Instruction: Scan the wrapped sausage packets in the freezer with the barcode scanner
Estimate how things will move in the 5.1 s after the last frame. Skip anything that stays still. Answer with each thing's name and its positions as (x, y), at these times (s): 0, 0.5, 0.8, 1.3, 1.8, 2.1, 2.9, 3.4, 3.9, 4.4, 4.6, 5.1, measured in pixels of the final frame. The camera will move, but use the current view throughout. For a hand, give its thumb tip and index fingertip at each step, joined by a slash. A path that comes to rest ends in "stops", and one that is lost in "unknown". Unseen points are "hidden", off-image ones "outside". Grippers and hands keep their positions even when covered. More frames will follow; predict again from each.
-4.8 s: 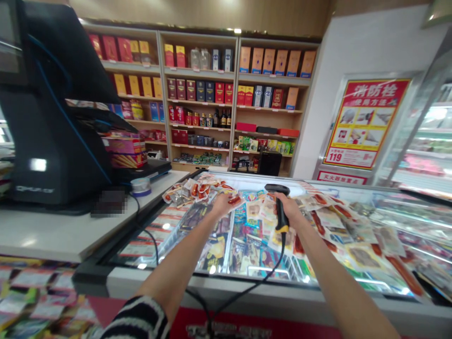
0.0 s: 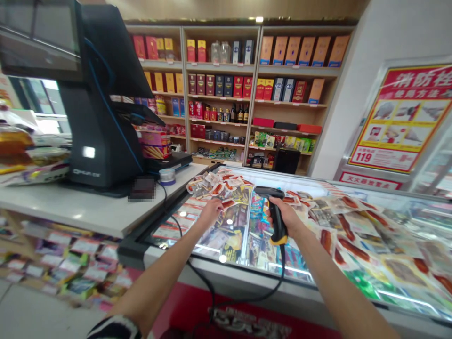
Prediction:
black and yellow barcode scanner: (275, 214) (276, 220) (268, 225) (268, 225) (282, 220) (328, 210) (319, 208) (276, 213) (266, 221) (294, 215) (330, 212) (339, 215)
wrapped red sausage packet: (226, 204) (227, 205) (226, 200) (229, 196) (235, 191) (266, 188) (282, 198) hidden hidden hidden hidden hidden
wrapped red sausage packet: hidden hidden hidden hidden hidden hidden (218, 186) (226, 196) (230, 194) (244, 189) (269, 186) (284, 198)
left hand: (218, 210)/(223, 211) (227, 211)/(225, 201) (221, 208)/(224, 196) (220, 203)/(228, 195) (226, 199)/(234, 189) (260, 196)/(264, 188) (220, 187)/(217, 184) (225, 200)/(223, 196) (224, 201)/(228, 193) (241, 194)/(243, 187) (264, 194)/(266, 186) (268, 195)/(270, 187)
right hand: (270, 199)/(270, 208) (270, 205)/(269, 213) (261, 208)/(259, 216) (259, 210)/(257, 218) (275, 202)/(273, 210) (323, 195)/(322, 204) (314, 195)/(313, 202) (271, 200)/(270, 207) (259, 205)/(257, 214) (291, 199)/(289, 207) (326, 198)/(325, 207) (335, 202)/(333, 208)

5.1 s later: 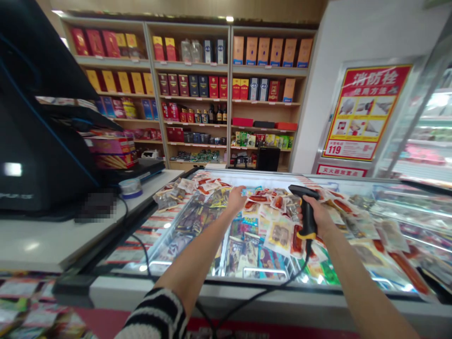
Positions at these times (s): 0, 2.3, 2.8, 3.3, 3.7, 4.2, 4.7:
black and yellow barcode scanner: (307, 210) (313, 213) (283, 208) (260, 214) (244, 215) (251, 215) hidden
small clear packet of dark meat: hidden hidden (183, 188) (184, 199) (202, 201) (214, 200) (218, 197)
left hand: (243, 197)/(244, 189) (242, 198)/(239, 191) (192, 197)/(181, 195) (183, 204)/(181, 199) (199, 207)/(198, 199) (209, 205)/(208, 199) (218, 204)/(217, 197)
right hand: (302, 198)/(301, 204) (309, 201)/(308, 207) (279, 196)/(277, 203) (255, 200)/(254, 209) (240, 198)/(237, 207) (246, 197)/(242, 207) unknown

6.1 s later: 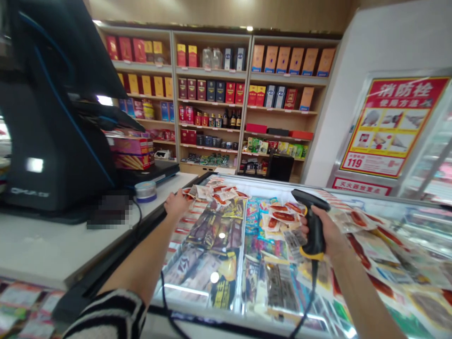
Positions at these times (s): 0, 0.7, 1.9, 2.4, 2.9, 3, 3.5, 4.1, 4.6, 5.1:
black and yellow barcode scanner: (314, 223) (313, 228) (318, 233) (313, 231) (323, 243) (328, 252) (315, 254) (332, 252) (404, 250) (378, 249)
large pale snack packet: (202, 192) (212, 201) (188, 235) stops
wrapped red sausage packet: hidden (240, 189) (240, 189) (247, 193) (243, 207) (242, 212) (256, 214) (265, 214) (307, 220) (290, 220)
left hand: (193, 198)/(182, 191) (209, 211)/(205, 204) (223, 204)/(221, 195) (245, 202)/(246, 201) unknown
right hand: (308, 209)/(304, 218) (308, 213)/(304, 220) (311, 216)/(306, 225) (308, 215)/(305, 224) (317, 223)/(312, 233) (323, 230)/(316, 237) (305, 230)/(302, 240) (327, 228)/(320, 238) (397, 232)/(394, 240) (373, 230)/(368, 237)

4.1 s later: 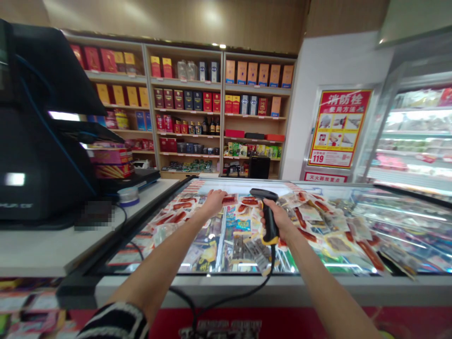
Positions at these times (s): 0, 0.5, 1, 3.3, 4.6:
black and yellow barcode scanner: (268, 215) (313, 209) (298, 210) (277, 210) (266, 215)
wrapped red sausage packet: (229, 200) (260, 201) (250, 203) (250, 203) hidden
white-backed sausage packet: hidden hidden hidden (230, 194) (246, 212)
left hand: (222, 202)/(228, 197) (255, 204)/(256, 199) (233, 213)/(231, 204) (229, 195)/(226, 194) (209, 197)/(205, 196)
right hand: (265, 200)/(263, 208) (309, 198)/(309, 204) (296, 199)/(294, 204) (274, 197)/(272, 206) (262, 202)/(260, 208)

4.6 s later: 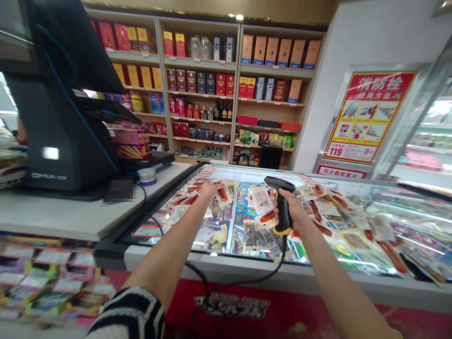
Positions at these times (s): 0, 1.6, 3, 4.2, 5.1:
black and yellow barcode scanner: (282, 204) (263, 214) hidden (263, 212) (278, 205)
wrapped red sausage packet: (222, 192) (233, 188) (262, 186) hidden hidden
pale clear snack packet: hidden hidden hidden (224, 189) (229, 198)
left hand: (222, 182)/(218, 181) (232, 187)/(235, 184) (256, 186)/(252, 182) (215, 192)/(222, 181) (227, 207)/(224, 198)
right hand: (279, 191)/(276, 197) (258, 200)/(257, 208) unknown

